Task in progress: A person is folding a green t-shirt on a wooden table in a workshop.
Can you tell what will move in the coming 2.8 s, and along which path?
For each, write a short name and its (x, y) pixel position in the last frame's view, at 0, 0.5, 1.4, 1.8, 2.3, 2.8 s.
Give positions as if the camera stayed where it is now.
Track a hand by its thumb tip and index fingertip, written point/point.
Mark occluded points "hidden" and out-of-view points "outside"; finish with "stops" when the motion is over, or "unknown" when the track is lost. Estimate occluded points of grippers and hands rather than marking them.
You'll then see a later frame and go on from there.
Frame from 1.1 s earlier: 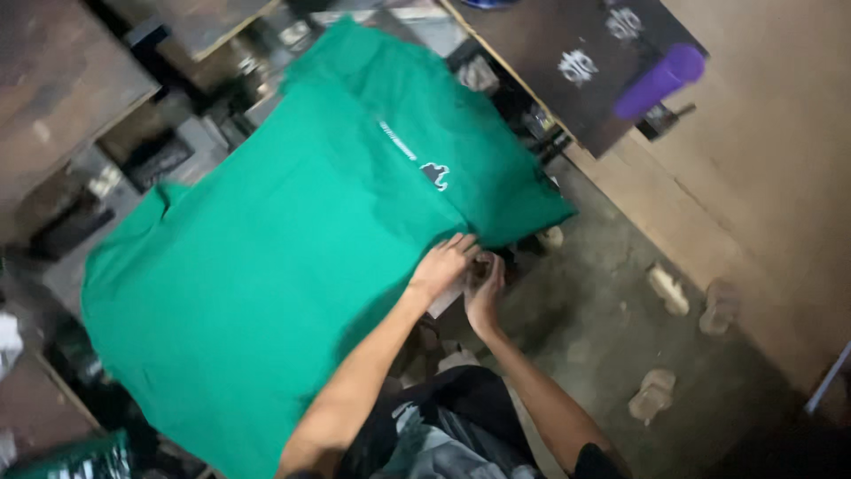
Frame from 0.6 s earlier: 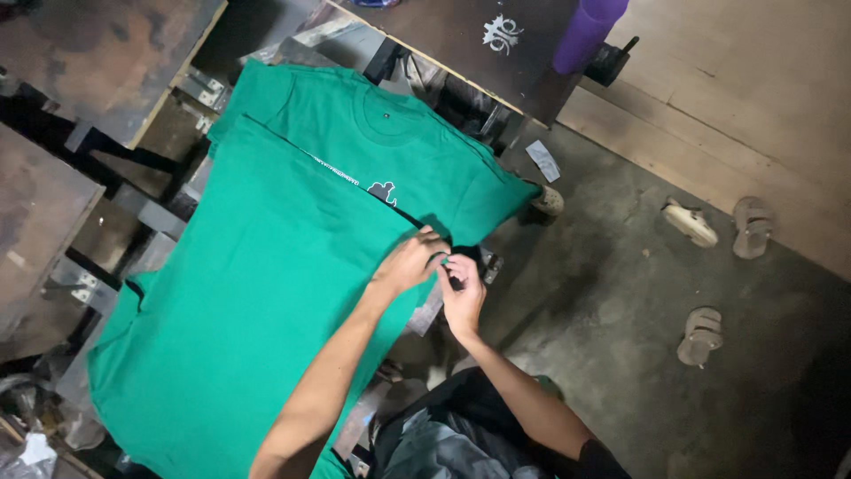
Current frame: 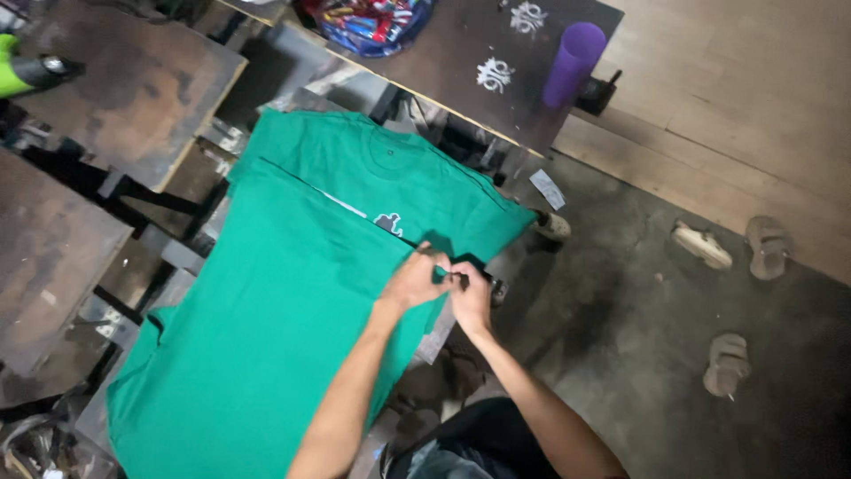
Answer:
plain green t-shirt: (262, 342) (230, 359) (173, 392) (125, 402) (125, 404) (162, 409)
left hand: (454, 279)/(451, 275) (417, 289)/(420, 266) (113, 374)/(91, 355) (67, 375)/(65, 371) (55, 375)/(50, 375) (110, 444)/(118, 449)
right hand: (456, 274)/(452, 269) (459, 254)/(471, 249) (138, 305)/(114, 305) (72, 327)/(57, 330) (41, 328)/(48, 322) (79, 397)/(58, 408)

